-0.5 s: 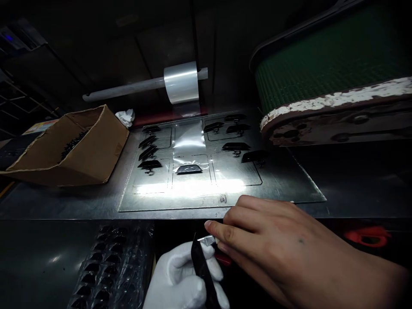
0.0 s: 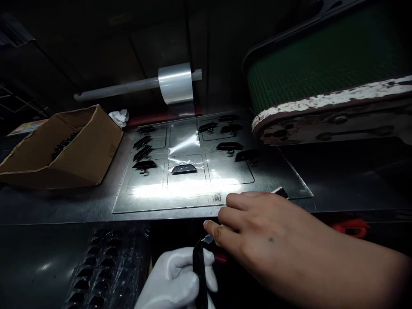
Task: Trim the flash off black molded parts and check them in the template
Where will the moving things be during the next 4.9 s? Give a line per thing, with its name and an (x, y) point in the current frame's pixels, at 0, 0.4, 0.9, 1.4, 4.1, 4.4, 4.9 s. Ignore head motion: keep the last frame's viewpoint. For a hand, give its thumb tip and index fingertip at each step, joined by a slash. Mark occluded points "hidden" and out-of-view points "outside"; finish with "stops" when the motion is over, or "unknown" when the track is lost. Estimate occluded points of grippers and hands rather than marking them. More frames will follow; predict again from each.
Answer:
black molded part: (200, 275) (182, 259) (172, 251) (175, 252) (194, 231) (198, 230) (246, 264)
white-handled trimming knife: (243, 216) (211, 236) (210, 251) (211, 250) (263, 180) stops
red air blow gun: (351, 228) (351, 228) (351, 228) (351, 228) (278, 265) (376, 298) (373, 233)
left hand: (206, 271)/(215, 273) (178, 255)/(187, 240) (170, 255)/(171, 233) (179, 254)/(174, 233) (203, 226)/(203, 223) (212, 234)/(209, 228) (220, 239)/(254, 251)
right hand: (225, 239)/(206, 231) (229, 242)/(224, 252) (226, 254)/(218, 259) (231, 257)/(216, 253) (282, 277)/(281, 269) (357, 295)/(336, 283) (342, 224)/(346, 219)

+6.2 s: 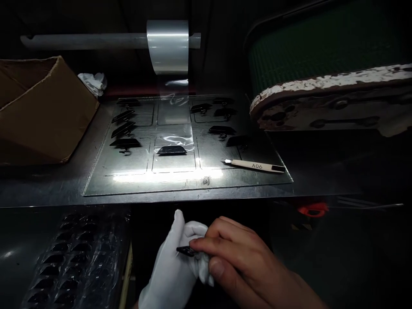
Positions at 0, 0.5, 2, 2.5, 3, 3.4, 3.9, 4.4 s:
black molded part: (187, 251) (175, 256) (167, 137) (171, 137) (171, 153) (171, 165) stops
black molded part: (172, 150) (172, 150) (172, 150) (172, 150) (172, 165) (173, 178) (167, 174) (167, 174)
white-handled trimming knife: (254, 166) (254, 166) (254, 166) (247, 167) (261, 175) (213, 170) (179, 167) hidden
clear protective film strip: (174, 118) (174, 118) (174, 118) (174, 118) (173, 123) (171, 129) (172, 120) (172, 120)
left hand: (182, 210)/(205, 241) (180, 210)/(196, 238) unknown
right hand: (213, 266)/(189, 248) (200, 259)/(191, 252) (178, 134)/(180, 137) (246, 158)/(239, 156) (274, 175)/(264, 170) (215, 167)/(206, 166) (173, 157)/(167, 157) unknown

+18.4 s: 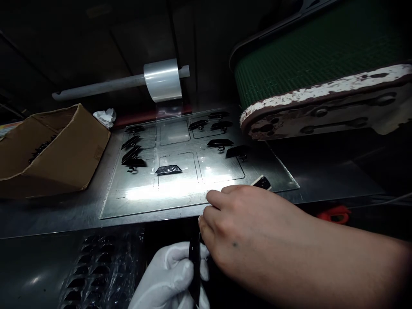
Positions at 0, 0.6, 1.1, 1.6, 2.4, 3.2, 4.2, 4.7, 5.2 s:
black molded part: (194, 260) (197, 261) (188, 259) (188, 264) (191, 264) (173, 268) (179, 263) (186, 258) (161, 243)
white-handled trimming knife: (248, 191) (251, 191) (229, 207) (206, 225) (247, 186) (210, 213) (213, 213) (251, 188) (198, 237)
left hand: (195, 255)/(209, 286) (199, 250)/(207, 304) (184, 249)/(202, 245) (182, 257)/(200, 251) (191, 255)/(181, 297) (162, 263)/(179, 245) (171, 263)/(190, 256) (180, 243)/(198, 264) (156, 246)/(163, 230)
right hand: (217, 239)/(225, 248) (223, 245)/(228, 257) unknown

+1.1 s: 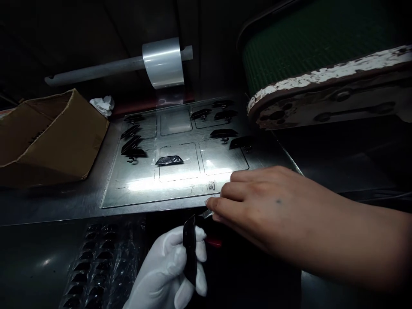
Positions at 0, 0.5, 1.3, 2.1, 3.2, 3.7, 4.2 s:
black molded part: (190, 249) (190, 254) (193, 254) (174, 258) (180, 253) (188, 248) (162, 233)
white-handled trimming knife: (233, 198) (208, 216) (254, 176) (213, 203) (216, 204) (258, 178) (200, 227)
left hand: (185, 239)/(204, 236) (184, 247)/(202, 241) (193, 245)/(182, 285) (163, 253)/(181, 235) (173, 253)/(191, 246) (182, 234)/(200, 254) (157, 236)/(164, 221)

